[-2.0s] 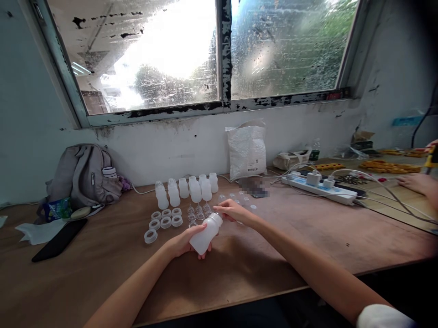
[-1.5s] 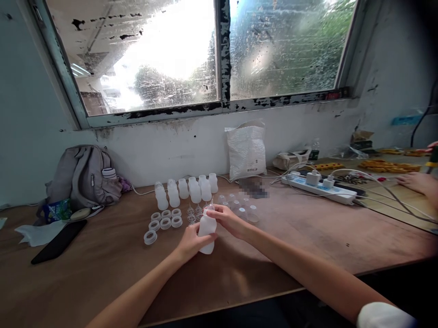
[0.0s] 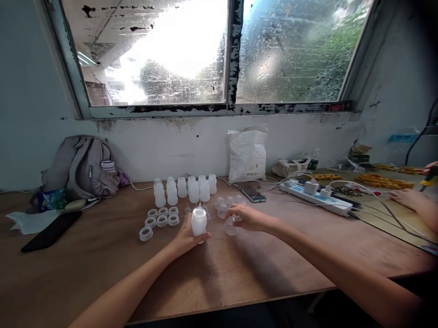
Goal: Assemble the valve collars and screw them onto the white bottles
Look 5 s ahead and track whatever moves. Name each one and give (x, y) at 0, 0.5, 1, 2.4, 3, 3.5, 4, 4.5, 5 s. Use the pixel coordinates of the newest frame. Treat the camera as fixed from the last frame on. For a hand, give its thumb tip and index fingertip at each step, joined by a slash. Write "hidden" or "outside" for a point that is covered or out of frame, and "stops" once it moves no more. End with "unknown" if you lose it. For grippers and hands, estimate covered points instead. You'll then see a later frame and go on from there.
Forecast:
clear dome cap: (231, 226) (224, 227) (211, 200) (196, 212) (197, 211) (197, 212) stops
right hand: (233, 224)/(227, 220) (228, 230)/(219, 216) (212, 191)/(216, 194) (188, 203)/(197, 200) (168, 190)/(178, 199) (171, 199)/(184, 205) (172, 205)/(185, 207) (175, 207)/(185, 211) (181, 204)/(184, 204)

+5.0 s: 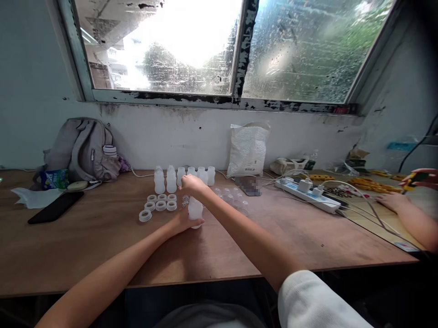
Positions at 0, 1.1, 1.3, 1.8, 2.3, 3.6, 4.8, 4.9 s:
white bottle with collar and teat: (196, 210) (197, 210) (197, 209) (176, 179) (181, 183) (182, 179) stops
clear dome cap: (195, 200) (198, 197) (199, 194) (179, 165) (180, 170) stops
white screw collar ring: (145, 216) (145, 216) (145, 216) (145, 216) hidden (178, 198) (187, 214) (187, 213)
left hand: (203, 221)/(200, 207) (205, 223)/(204, 208) (203, 222)/(198, 212) (177, 189)/(171, 180) (175, 204)/(173, 205) (180, 204)/(179, 202) (190, 212)/(193, 213) (189, 207)/(191, 210)
right hand: (180, 190)/(183, 190) (199, 189)/(198, 195) (194, 190)/(197, 195) (178, 166)/(180, 163) (178, 172)/(182, 167) (185, 212)/(185, 207) (194, 212)/(189, 209) (192, 212)/(189, 207)

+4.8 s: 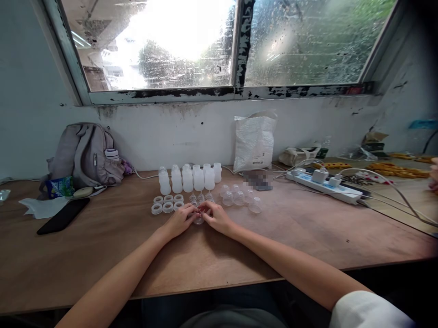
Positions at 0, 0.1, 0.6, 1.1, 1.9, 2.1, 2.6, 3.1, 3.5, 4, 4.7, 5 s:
left hand: (199, 214)/(202, 214) (197, 209)/(199, 211) (192, 201)/(196, 202) (198, 213)/(198, 206) (198, 210)/(199, 208) (198, 210)/(199, 209) (199, 210)/(199, 212) (198, 213)/(199, 208) stops

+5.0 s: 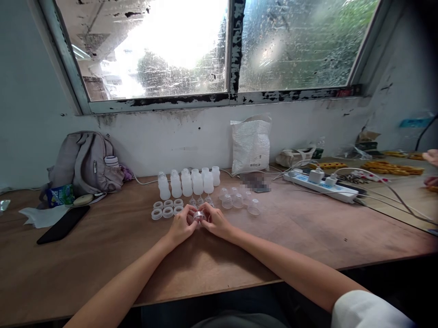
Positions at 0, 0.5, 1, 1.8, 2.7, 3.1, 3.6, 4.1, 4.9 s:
white screw collar ring: (198, 216) (197, 217) (197, 216) (194, 221) (192, 218) (194, 211) (193, 211) (187, 208) (186, 205)
clear silicone teat: (198, 219) (198, 220) (198, 218) (196, 222) (198, 217) (201, 208) (200, 209) (191, 205) (186, 202)
left hand: (198, 219)/(198, 213) (196, 220)/(195, 213) (196, 218)/(196, 213) (195, 222)/(196, 217) (193, 218)/(195, 214) (199, 210)/(198, 204) (196, 212)/(196, 206) (191, 207)/(191, 201) (179, 198)/(188, 198)
right hand: (203, 220)/(199, 213) (201, 220)/(197, 212) (201, 217)/(198, 212) (198, 223)/(198, 222) (200, 211)/(202, 214) (205, 203)/(205, 207) (204, 205)/(206, 210) (205, 204)/(207, 208) (197, 181)/(196, 178)

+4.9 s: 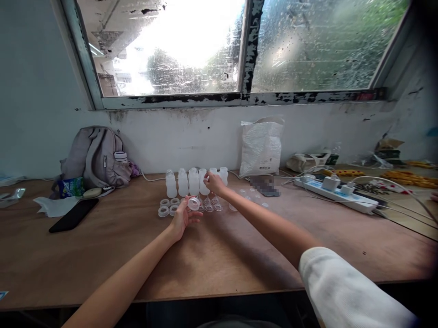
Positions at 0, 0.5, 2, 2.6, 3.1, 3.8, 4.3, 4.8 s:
white screw collar ring: (194, 204) (189, 204) (199, 207) (203, 207) (204, 207) (206, 209) (207, 208) (212, 206)
clear silicone teat: (194, 201) (191, 201) (199, 201) (205, 198) (205, 198) (205, 200) (207, 200) (216, 202)
white plastic bottle: (204, 183) (207, 186) (201, 227) (203, 226) (204, 225) (208, 226) (208, 227) (203, 221)
left hand: (187, 197)/(196, 198) (187, 199)/(188, 195) (201, 212)/(196, 197) (208, 215)/(202, 202) (209, 215)/(203, 202) (216, 237)/(217, 228) (216, 235)/(215, 224) (208, 218)/(202, 209)
right hand: (205, 181)/(204, 178) (208, 176)/(209, 175) (206, 217)/(204, 217) (210, 209)/(207, 202) (208, 208)/(204, 201) (210, 215)/(201, 204) (213, 213)/(203, 204) (217, 209)/(209, 201)

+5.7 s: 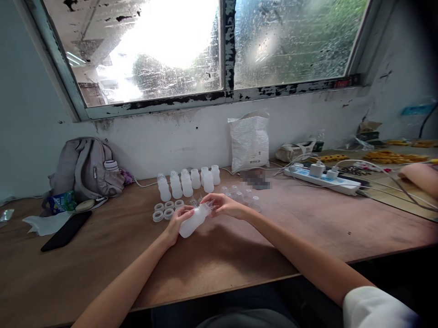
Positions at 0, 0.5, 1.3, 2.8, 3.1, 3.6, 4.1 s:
white screw collar ring: (205, 209) (203, 211) (205, 215) (206, 208) (202, 202) (194, 205) (201, 203)
clear silicone teat: (210, 205) (209, 207) (211, 213) (210, 204) (205, 197) stops
white plastic bottle: (192, 223) (192, 225) (195, 219) (196, 215) (195, 222) (192, 217) (195, 212)
left hand: (194, 211)/(195, 210) (194, 211)/(195, 210) (198, 226)/(202, 216) (203, 225)/(197, 203) (201, 217)/(205, 216) (200, 218)/(197, 211) (204, 219)/(199, 209)
right hand: (212, 217)/(203, 204) (207, 219)/(200, 206) (207, 209)/(209, 214) (208, 199)/(215, 209) (207, 204)/(201, 196) (189, 201)/(190, 202) (231, 195)/(233, 196)

